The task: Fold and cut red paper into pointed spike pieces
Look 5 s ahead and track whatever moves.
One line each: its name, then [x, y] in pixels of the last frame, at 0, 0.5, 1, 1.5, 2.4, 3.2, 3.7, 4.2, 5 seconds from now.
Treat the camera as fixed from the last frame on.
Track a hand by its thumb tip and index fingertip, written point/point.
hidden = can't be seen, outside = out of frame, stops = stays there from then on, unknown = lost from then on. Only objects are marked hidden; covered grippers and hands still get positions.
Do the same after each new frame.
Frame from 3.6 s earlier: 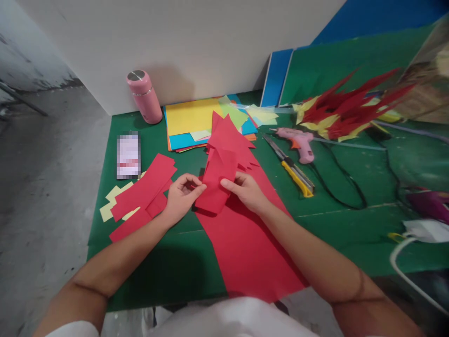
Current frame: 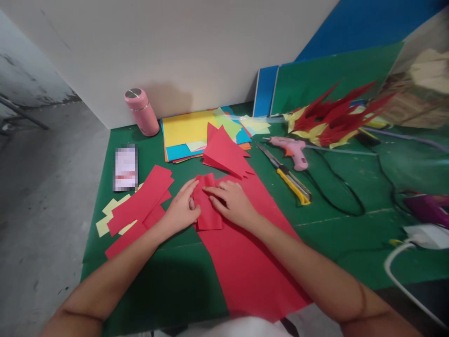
left hand: [195, 207]/[201, 180] [195, 206]/[201, 184] [195, 202]/[200, 188] [196, 197]/[199, 189] [201, 200]/[199, 188] [206, 208]/[200, 190] [208, 209]/[200, 191] [210, 214]/[200, 189] [212, 213]/[202, 191]
right hand: [212, 196]/[203, 189] [209, 196]/[203, 189] [209, 197]/[203, 190] [209, 197]/[203, 190] [209, 198]/[203, 190] [208, 198]/[202, 189] [208, 199]/[202, 189] [208, 188]/[213, 186] [216, 202]/[225, 202]

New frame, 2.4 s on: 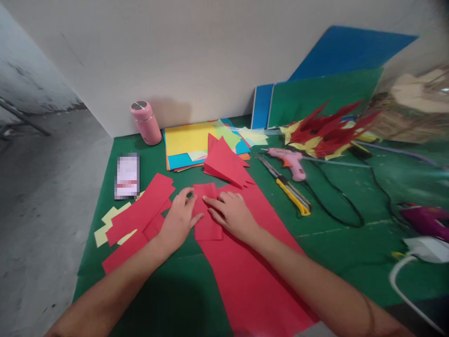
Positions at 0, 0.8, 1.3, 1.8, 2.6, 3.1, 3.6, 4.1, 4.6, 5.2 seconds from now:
small rectangular red paper sheet: [208, 212] [207, 211] [206, 211] [206, 211] [207, 210] [207, 211] [208, 210] [205, 210] [206, 209] [207, 222]
left hand: [202, 210]/[200, 197] [206, 218]/[201, 199] [209, 219]/[200, 200] [211, 224]/[201, 198] [213, 223]/[203, 200] [210, 219]/[200, 199] [207, 214]/[200, 199] [205, 214]/[203, 203] [206, 215]/[201, 202] [195, 197]/[196, 195]
right hand: [209, 207]/[204, 199] [209, 208]/[203, 198] [209, 208]/[203, 198] [209, 197]/[213, 195] [217, 212]/[226, 212] [213, 229]/[228, 219] [218, 192]/[212, 184] [225, 199]/[205, 187] [216, 208]/[207, 211] [217, 214]/[209, 222]

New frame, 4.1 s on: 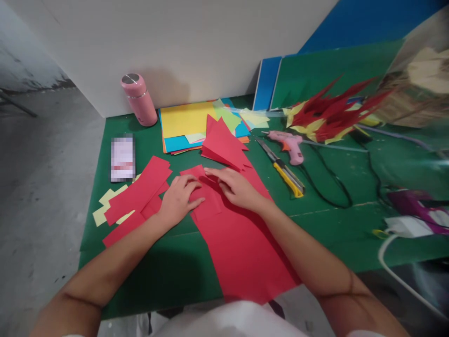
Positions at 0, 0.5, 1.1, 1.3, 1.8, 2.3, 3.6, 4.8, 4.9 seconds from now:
small rectangular red paper sheet: [201, 193] [202, 192] [203, 204] [203, 208] [202, 201] [204, 199] [206, 194] stops
left hand: [202, 196]/[200, 186] [202, 197]/[198, 185] [192, 180]/[193, 178] [191, 179]/[193, 180] [198, 184]/[204, 185] [202, 187]/[195, 184] [201, 184]/[195, 181] stops
right hand: [221, 182]/[202, 170] [212, 190]/[203, 193] [213, 196]/[205, 203] [212, 199]/[205, 204] [212, 195]/[220, 202] [212, 187]/[215, 183] [212, 181]/[215, 183] stops

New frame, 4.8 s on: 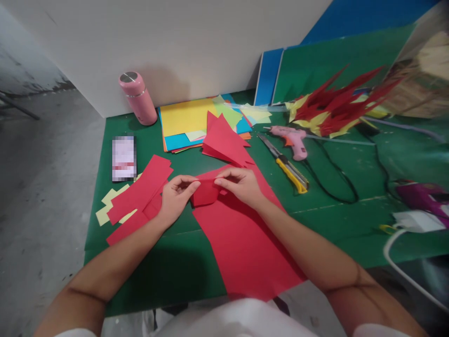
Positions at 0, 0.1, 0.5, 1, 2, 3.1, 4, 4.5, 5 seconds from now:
small rectangular red paper sheet: [205, 192] [205, 192] [204, 192] [204, 191] [210, 195] [192, 185] [196, 184] [199, 186] [211, 182]
left hand: [200, 182]/[195, 182] [201, 181]/[196, 181] [200, 182]/[195, 184] [198, 182]/[192, 185] [200, 185]/[192, 187] [184, 168]/[176, 176] [192, 171]/[193, 173] [191, 174]/[196, 167] [204, 189]/[198, 169]
right hand: [213, 180]/[216, 182] [213, 180]/[216, 183] [213, 182]/[217, 185] [213, 180]/[217, 182] [216, 177]/[227, 188] [213, 183]/[212, 171] [209, 190]/[201, 186] [205, 197]/[196, 179] [219, 173]/[210, 161]

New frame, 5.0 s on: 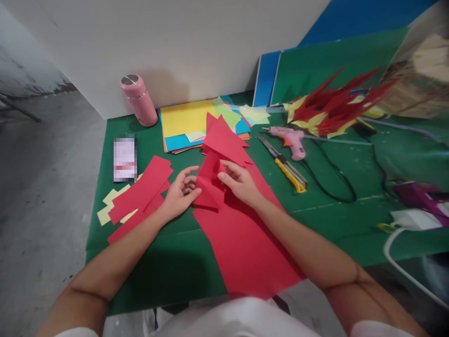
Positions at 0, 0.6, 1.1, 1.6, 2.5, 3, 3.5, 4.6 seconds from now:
small rectangular red paper sheet: [210, 182] [212, 181] [215, 188] [220, 197] [214, 197] [214, 196] [212, 197] [210, 198]
left hand: [204, 189]/[198, 169] [202, 189]/[202, 176] [205, 191]/[198, 176] [207, 201]/[197, 172] [206, 200]/[211, 188] [214, 211]/[217, 193] [215, 212]/[208, 185] [211, 204]/[211, 183]
right hand: [218, 173]/[210, 162] [222, 169]/[229, 179] [219, 177]/[223, 182] [219, 174]/[232, 186] [221, 169]/[222, 171] [223, 172]/[218, 165] [224, 179]/[219, 182] [220, 191]/[213, 193]

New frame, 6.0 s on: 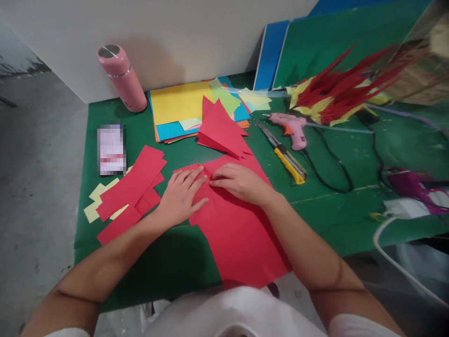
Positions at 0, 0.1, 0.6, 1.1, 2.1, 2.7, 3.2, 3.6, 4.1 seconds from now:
left hand: [207, 196]/[205, 178] [207, 196]/[205, 178] [207, 196]/[206, 178] [207, 196]/[206, 179] [206, 197]/[207, 184] [205, 196]/[207, 184] [194, 177]/[185, 161] [188, 176]/[178, 158] [185, 172]/[179, 167]
right hand: [216, 183]/[209, 185] [216, 183]/[209, 185] [215, 185]/[208, 187] [215, 185]/[210, 188] [217, 174]/[203, 169] [242, 172]/[237, 182] [217, 179]/[204, 178] [214, 181]/[204, 178] [213, 182]/[199, 177]

